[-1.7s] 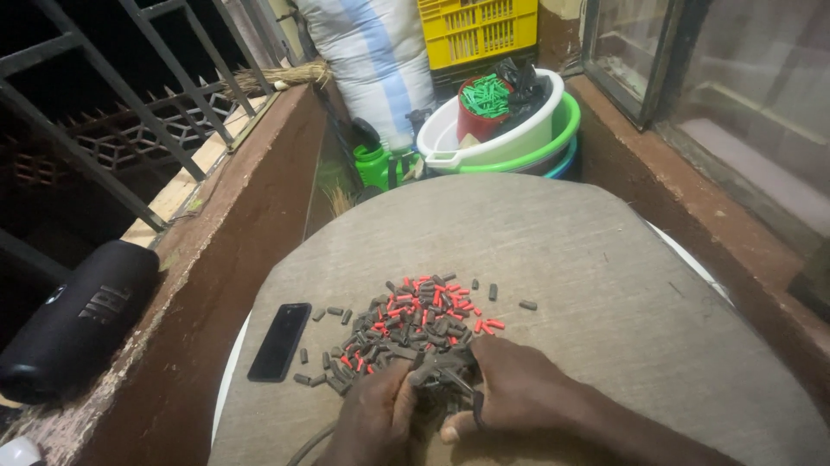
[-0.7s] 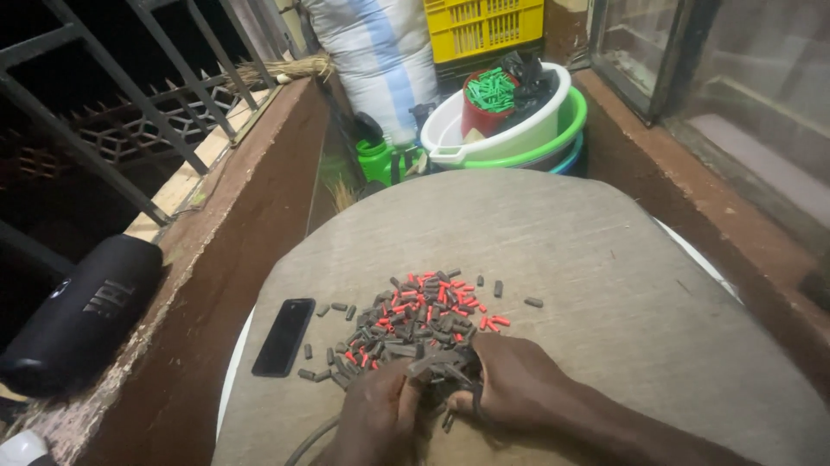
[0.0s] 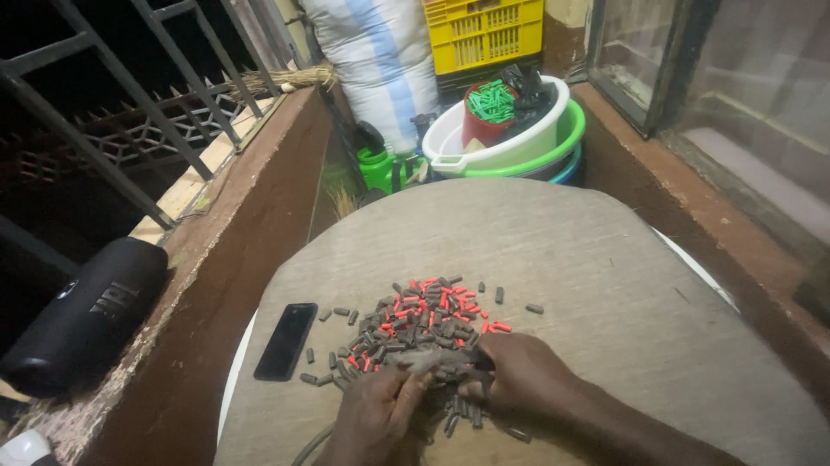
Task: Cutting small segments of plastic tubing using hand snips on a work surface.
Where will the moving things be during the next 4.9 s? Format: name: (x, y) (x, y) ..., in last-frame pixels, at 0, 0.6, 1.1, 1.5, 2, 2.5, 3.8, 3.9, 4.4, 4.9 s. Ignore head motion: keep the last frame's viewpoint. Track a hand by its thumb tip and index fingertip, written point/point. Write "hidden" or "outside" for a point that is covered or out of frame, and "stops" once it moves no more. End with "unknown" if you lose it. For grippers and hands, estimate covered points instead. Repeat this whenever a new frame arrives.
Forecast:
long gray plastic tubing: (318, 439) (419, 353) (327, 437) (323, 435) (324, 433) (322, 437) (413, 356) (411, 357) (328, 446) (325, 450)
left hand: (424, 379)/(414, 394) (415, 366)/(423, 379) (418, 379)/(423, 385) (410, 374)/(403, 395) (423, 378)/(419, 396) (421, 379)/(397, 404) (412, 368)/(409, 388) (411, 369)/(410, 388) (422, 376)/(417, 397) (416, 375)/(406, 406)
right hand: (466, 388)/(479, 377) (467, 413)/(486, 376) (454, 427)/(462, 399) (467, 394)/(479, 395) (445, 412)/(473, 385) (465, 386)/(474, 388) (443, 411)/(456, 409) (457, 400)/(468, 397) (446, 423)/(470, 371) (465, 385)/(475, 381)

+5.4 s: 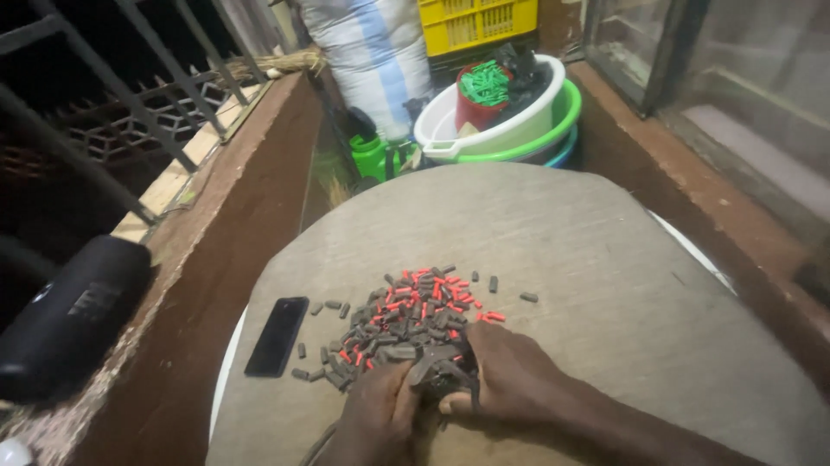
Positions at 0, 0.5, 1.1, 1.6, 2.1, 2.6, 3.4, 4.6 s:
black-handled scissors: (449, 362) (449, 359) (463, 324) (464, 348) (453, 359) (443, 359) (448, 364) (464, 330)
long gray plastic tubing: (323, 439) (322, 443) (406, 360) (418, 348) (416, 349) (409, 359) (409, 374) (406, 357)
left hand: (420, 373)/(414, 399) (420, 369)/(395, 400) (403, 369)/(428, 352) (413, 361)/(415, 389) (413, 366)/(420, 370) (401, 368)/(410, 391) (425, 365)/(455, 387) (408, 372)/(427, 365)
right hand: (446, 405)/(470, 360) (453, 366)/(481, 376) (465, 354)/(493, 351) (469, 406)/(482, 373) (443, 415)/(469, 378) (449, 399)/(464, 371) (458, 383)/(481, 374) (473, 364)/(500, 364)

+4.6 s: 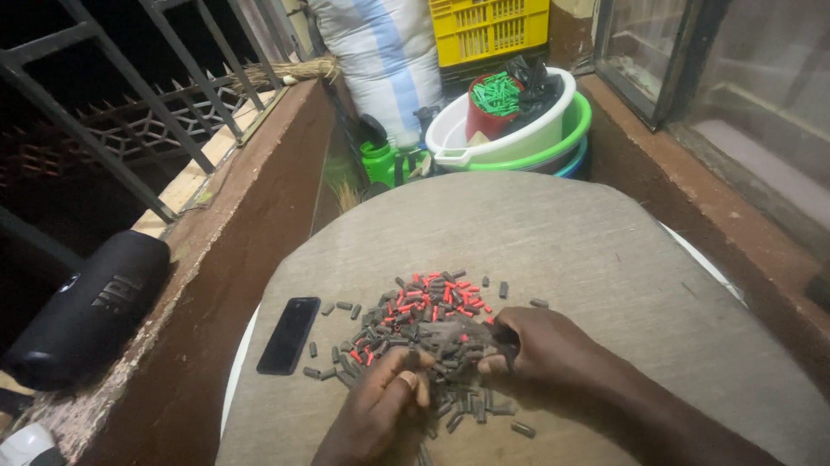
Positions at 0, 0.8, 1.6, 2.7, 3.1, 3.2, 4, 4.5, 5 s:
black-handled scissors: (472, 334) (466, 358) (467, 363) (460, 363) (459, 365) (461, 362) (469, 355) (465, 362) (460, 359)
long gray plastic tubing: (414, 360) (430, 356) (430, 361) (424, 368) (422, 372) (425, 368) (423, 353) (430, 357) (415, 363)
left hand: (415, 375)/(434, 368) (428, 368)/(436, 389) (430, 373)/(436, 387) (431, 371)/(427, 402) (426, 378)/(414, 405) (428, 379)/(415, 402) (420, 365)/(413, 391) (427, 371)/(422, 391) (415, 368)/(419, 398)
right hand: (481, 368)/(508, 368) (469, 422)/(479, 370) (459, 430)/(492, 372) (463, 398)/(476, 377) (474, 381)/(487, 388) (478, 385)/(484, 382) (476, 412)/(490, 370) (461, 419)/(476, 381) (473, 387)/(483, 385)

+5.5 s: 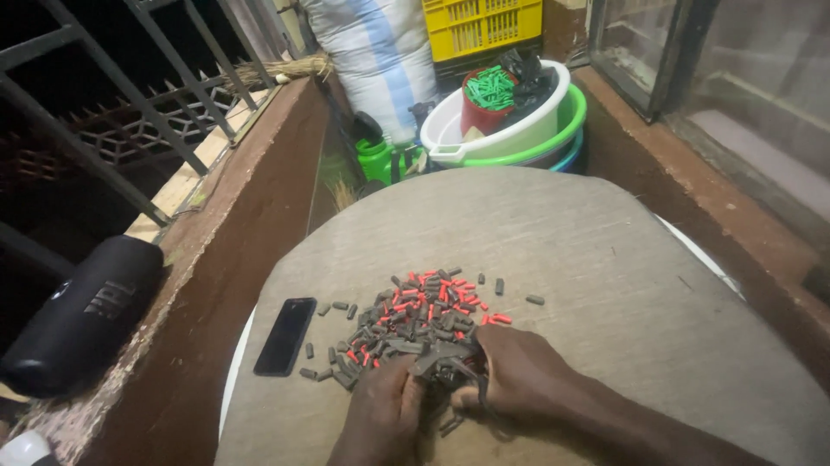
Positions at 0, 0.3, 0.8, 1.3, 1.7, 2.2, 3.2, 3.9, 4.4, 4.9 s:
black-handled scissors: (455, 357) (457, 358) (469, 325) (461, 351) (458, 357) (453, 352) (454, 356) (454, 356) (489, 316) (481, 322)
long gray plastic tubing: (421, 359) (419, 364) (415, 359) (421, 348) (422, 351) (411, 357) (419, 366) (424, 366) (424, 363) outside
left hand: (422, 374)/(421, 385) (416, 373)/(419, 393) (411, 367)/(424, 360) (415, 363)/(418, 379) (418, 363)/(416, 382) (408, 363)/(411, 392) (419, 368)/(408, 400) (425, 372)/(402, 407) (427, 374)/(434, 372) (407, 360)/(431, 344)
right hand: (456, 401)/(478, 373) (471, 371)/(478, 371) (471, 348)/(487, 353) (458, 410)/(477, 364) (452, 422)/(464, 380) (460, 379)/(478, 380) (464, 374)/(479, 373) (466, 370)/(476, 383) (464, 334)/(486, 337) (471, 366)/(485, 354)

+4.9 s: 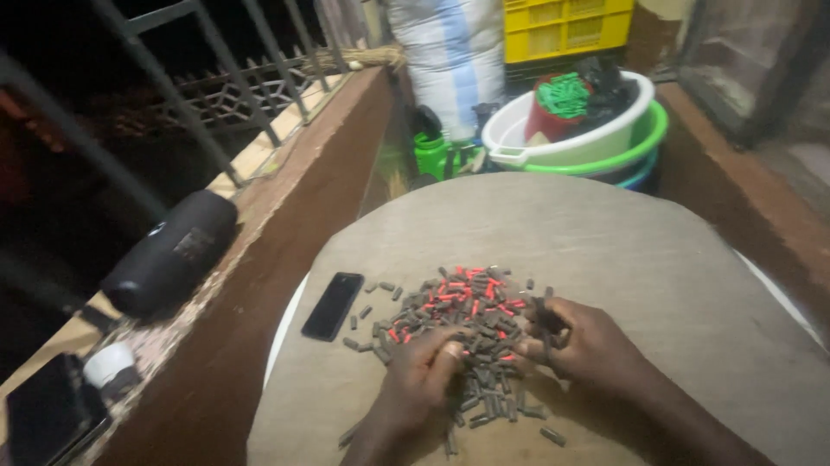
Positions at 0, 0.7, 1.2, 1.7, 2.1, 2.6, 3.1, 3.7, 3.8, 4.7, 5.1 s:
black-handled scissors: (534, 321) (515, 330) (497, 367) (488, 364) (482, 362) (503, 349) (518, 332) (517, 337) (513, 343) (534, 313) (520, 336)
long gray plastic tubing: (350, 434) (453, 340) hidden hidden hidden hidden hidden hidden hidden (438, 324) (446, 327)
left hand: (454, 345)/(477, 335) (449, 348)/(466, 342) (475, 377)/(481, 351) (467, 364)/(464, 361) (467, 358)/(467, 352) (446, 346)/(467, 334) (445, 343)/(458, 336) (445, 345)/(456, 346) (445, 345)/(458, 344) (434, 336)/(457, 325) (443, 338)/(461, 338)
right hand: (517, 361)/(533, 352) (530, 370)/(514, 346) (511, 406)/(503, 391) unknown

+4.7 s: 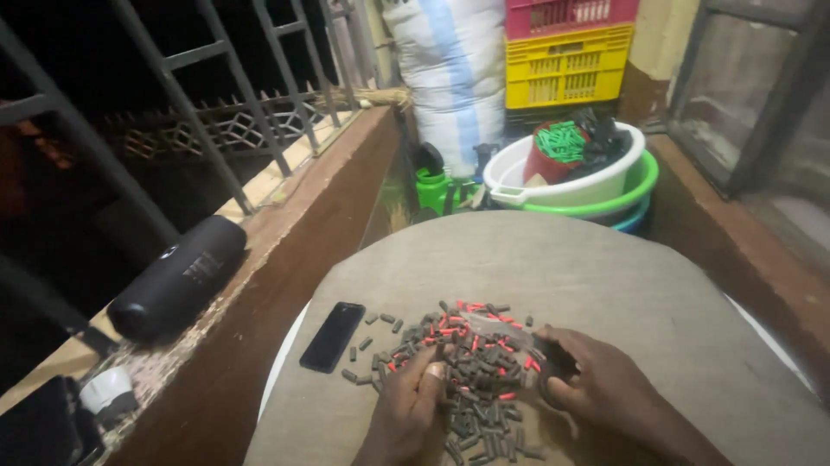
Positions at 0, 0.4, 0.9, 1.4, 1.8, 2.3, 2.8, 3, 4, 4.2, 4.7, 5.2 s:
black-handled scissors: (532, 346) (519, 368) (501, 383) (495, 399) (492, 399) (494, 401) (490, 403) (490, 402) (491, 405) (489, 405) (499, 390) (502, 395)
long gray plastic tubing: (438, 353) (446, 356) (456, 363) (353, 448) (349, 446) (348, 444) (349, 450) (348, 451) (347, 443) (348, 445) (348, 450) (468, 383)
left hand: (435, 365)/(457, 355) (443, 368)/(460, 369) (454, 376)/(459, 391) (456, 395)/(466, 387) (453, 392)/(447, 409) (459, 401)/(449, 417) (474, 407)/(451, 423) (466, 394)/(442, 425) (465, 401)/(441, 429) (465, 404)/(466, 436) (453, 398)/(464, 416) (462, 394)/(468, 408)
right hand: (550, 385)/(531, 351) (554, 404)/(531, 403) (500, 433)/(519, 417) outside/(510, 418) (488, 436)/(505, 426) outside/(508, 416) (491, 432)/(504, 411) (497, 432)/(502, 412) (502, 435)/(507, 420) (503, 434)/(510, 421) (502, 417)/(519, 418) (490, 460)/(512, 410)

